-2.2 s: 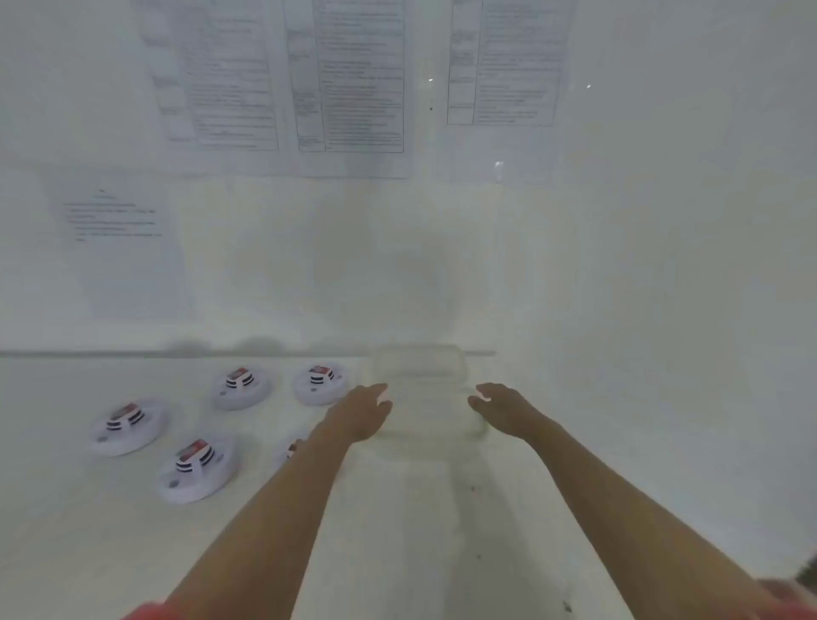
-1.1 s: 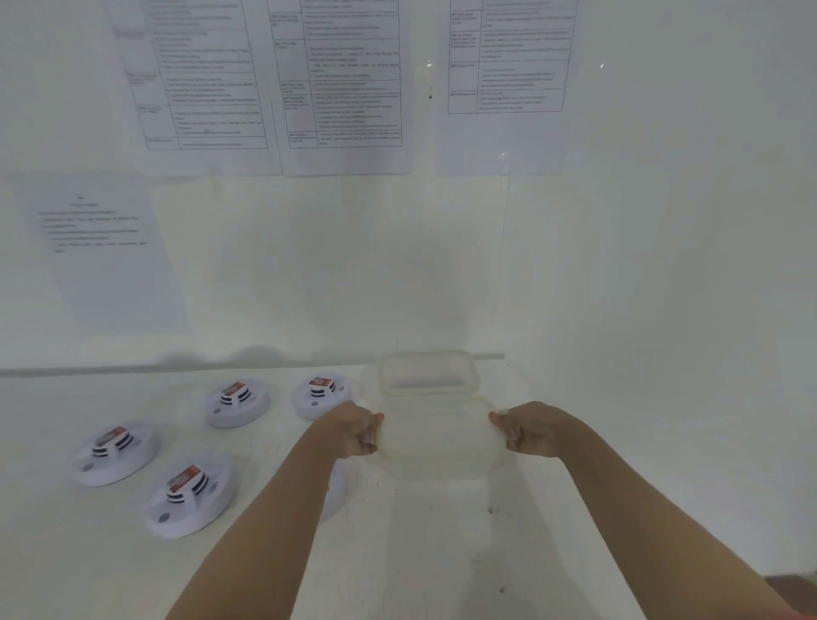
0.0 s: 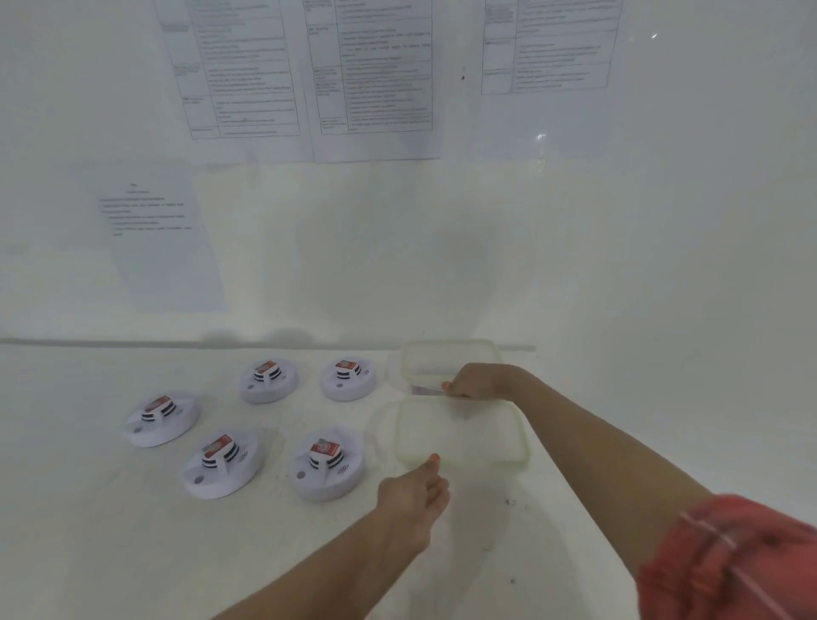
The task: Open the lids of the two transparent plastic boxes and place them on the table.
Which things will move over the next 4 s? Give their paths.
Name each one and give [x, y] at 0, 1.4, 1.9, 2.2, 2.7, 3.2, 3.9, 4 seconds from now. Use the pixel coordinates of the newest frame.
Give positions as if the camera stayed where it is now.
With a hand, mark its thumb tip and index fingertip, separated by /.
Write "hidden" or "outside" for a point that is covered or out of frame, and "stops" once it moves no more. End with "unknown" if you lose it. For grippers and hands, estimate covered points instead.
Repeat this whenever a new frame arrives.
large clear lid with green rim: [461, 431] [460, 437] [460, 435] [463, 438] [462, 415] [472, 452] [460, 559] [455, 558]
left hand: [445, 463]/[444, 477] [447, 459]/[438, 467] [455, 466]/[448, 474] [408, 433]/[408, 445] [389, 422]/[390, 417] [380, 417]/[371, 416] [373, 554]/[364, 524] [368, 545]/[362, 521]
right hand: [444, 382]/[466, 400] [445, 402]/[451, 413] [438, 404]/[457, 412] [485, 385]/[509, 391] [545, 426]/[536, 415] [578, 431]/[564, 444] [559, 575]/[554, 535] [553, 573]/[550, 532]

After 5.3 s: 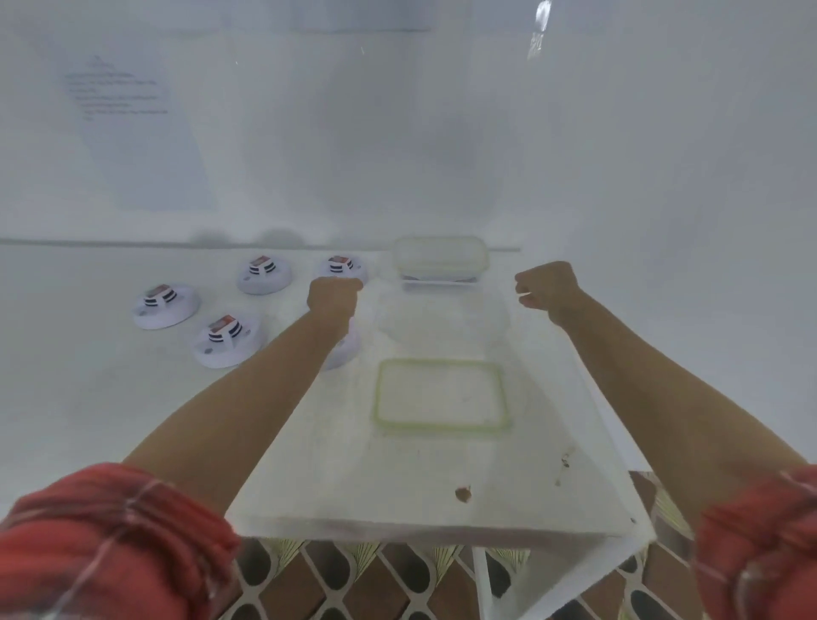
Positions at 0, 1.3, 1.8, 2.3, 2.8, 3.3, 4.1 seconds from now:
small clear lid with green rim: [439, 253] [438, 253] [438, 247] [439, 249] [438, 249] [436, 245] [439, 175]
left hand: [357, 284]/[354, 283] [400, 247]/[396, 258] [405, 248]/[400, 251] [411, 247]/[411, 250] [410, 252]/[410, 256] [398, 230]/[397, 235] [370, 160]/[379, 162]
right hand: [517, 281]/[519, 275] [476, 253]/[489, 255] [454, 234]/[454, 241] [455, 237]/[457, 252] [453, 236]/[465, 234] [476, 253]/[486, 257] [500, 176]/[500, 165]

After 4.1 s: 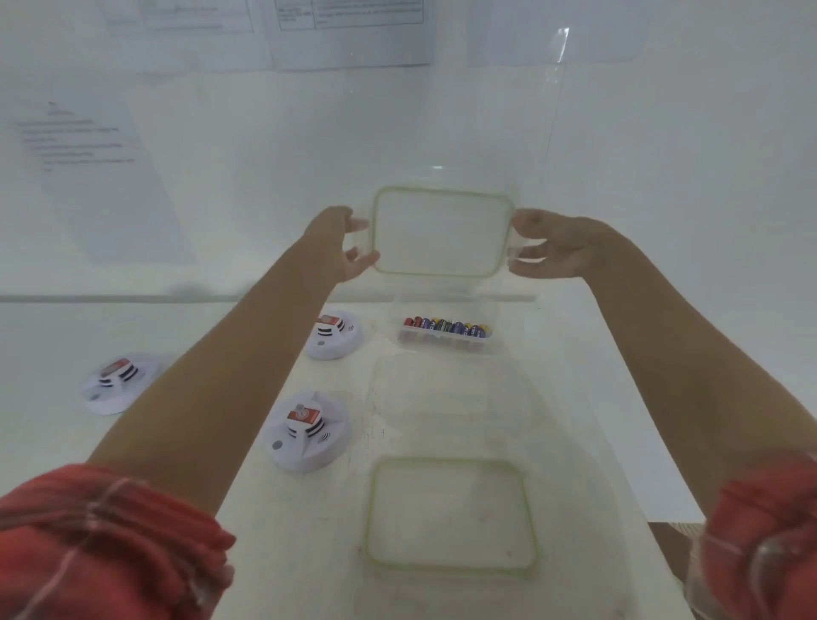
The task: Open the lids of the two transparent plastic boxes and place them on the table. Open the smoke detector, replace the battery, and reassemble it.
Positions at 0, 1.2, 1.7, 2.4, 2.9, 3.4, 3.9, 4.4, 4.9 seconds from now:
small clear lid with green rim: [442, 233] [444, 523] [447, 528] [455, 486] [460, 475] [464, 463] stops
left hand: [359, 218]/[369, 220] [361, 491]/[353, 447] [370, 511]/[347, 514] [380, 472]/[360, 473] [388, 460]/[371, 459] [392, 454]/[377, 452] [395, 459]/[380, 444] [385, 451]/[372, 445] [274, 347]/[270, 361]
right hand: [514, 230]/[514, 220] [538, 516]/[541, 492] [549, 517]/[553, 495] [548, 475]/[544, 450] [552, 459]/[557, 454] [550, 450]/[557, 443] [551, 455]/[549, 440] [547, 455]/[553, 447] [468, 350]/[459, 363]

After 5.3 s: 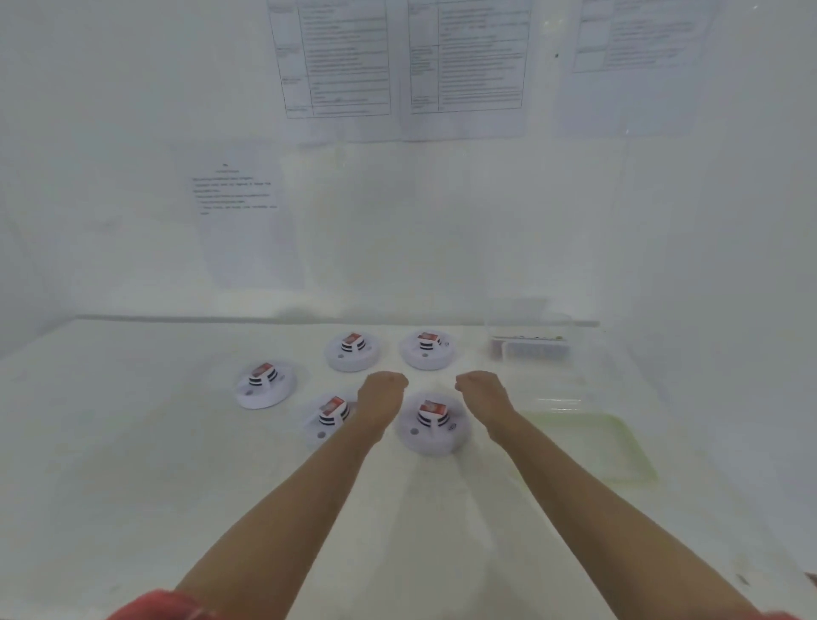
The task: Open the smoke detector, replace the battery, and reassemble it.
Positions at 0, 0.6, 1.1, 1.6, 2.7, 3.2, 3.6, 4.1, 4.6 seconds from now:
white round smoke detector: [433, 422] [432, 422] [450, 342] [504, 317] [528, 331] [527, 332] [530, 335] [524, 362] [482, 389]
white mounting plate: hidden hidden hidden [514, 321] [528, 331] [528, 332] [531, 334] [526, 359] [540, 382]
left hand: [401, 381]/[407, 388] [408, 405]/[407, 390] [479, 359]/[454, 318] [505, 285]/[513, 283] [499, 293]/[526, 299] [511, 299]/[539, 308] [514, 304]/[540, 313] [501, 325]/[530, 334] [467, 348]/[489, 356]
right hand: [462, 388]/[455, 396] [456, 411]/[454, 394] [476, 346]/[474, 318] [515, 294]/[509, 272] [518, 339]/[522, 305] [513, 345]/[522, 309] [518, 354]/[524, 314] [514, 378]/[512, 331] [534, 410]/[527, 366]

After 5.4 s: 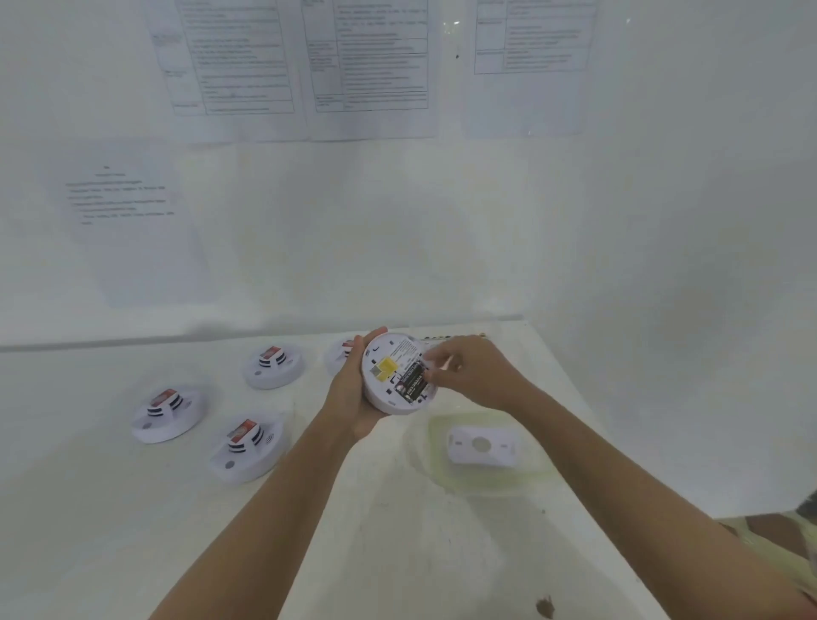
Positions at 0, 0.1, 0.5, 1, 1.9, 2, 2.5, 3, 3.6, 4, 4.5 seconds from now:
white round smoke detector: [398, 372] [413, 357] [429, 329] [412, 328] [384, 334] [378, 335] [388, 340] [402, 336] [411, 344] stops
black battery: [416, 386] [434, 365] [451, 328] [437, 326] [450, 337] [449, 361] [439, 379] stops
pair of black batteries: [408, 378] [426, 359] [444, 326] [427, 325] [402, 337] [397, 339] [404, 345] [424, 338] [432, 347] [436, 345] [437, 337]
left hand: [363, 339]/[389, 334] [375, 325]/[402, 319] [393, 304]/[417, 298] [384, 302]/[401, 301] [356, 309]/[371, 307] [350, 311]/[363, 310] [354, 320]/[371, 314] [379, 310]/[395, 311] [387, 316]/[399, 317] [383, 317]/[400, 313] [379, 316]/[396, 312]
right hand: [423, 372]/[422, 358] [415, 359]/[423, 347] [434, 341]/[452, 333] [424, 337]/[434, 333] [443, 357]/[441, 334] [448, 382]/[446, 366] [446, 374]/[441, 368] [417, 351]/[425, 342] [425, 362]/[432, 349] [428, 365]/[456, 347] [427, 351]/[445, 333]

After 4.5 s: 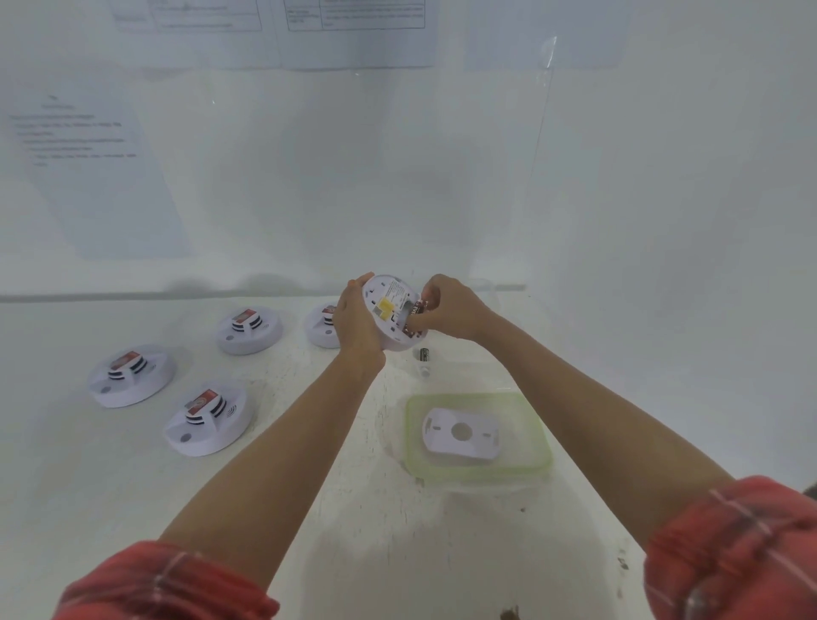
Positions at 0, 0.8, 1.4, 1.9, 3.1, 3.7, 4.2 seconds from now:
white round smoke detector: [394, 311] [368, 303] [364, 298] [360, 281] [368, 295] [368, 298] [369, 284]
pair of black batteries: [417, 309] [432, 354] stops
red battery: hidden [410, 309] [410, 309] [409, 308] [378, 296] [377, 300] [380, 283]
left hand: [357, 282]/[376, 278] [337, 277]/[349, 276] [338, 270]/[347, 271] [330, 260]/[341, 257] [342, 266]/[356, 270] [344, 269]/[358, 278] [349, 258]/[364, 262]
right hand: [407, 325]/[428, 305] [435, 360]/[439, 351] [445, 327]/[445, 325] [412, 317]/[414, 313] [376, 310]/[381, 303] [369, 305]/[381, 301] [376, 288]/[382, 270]

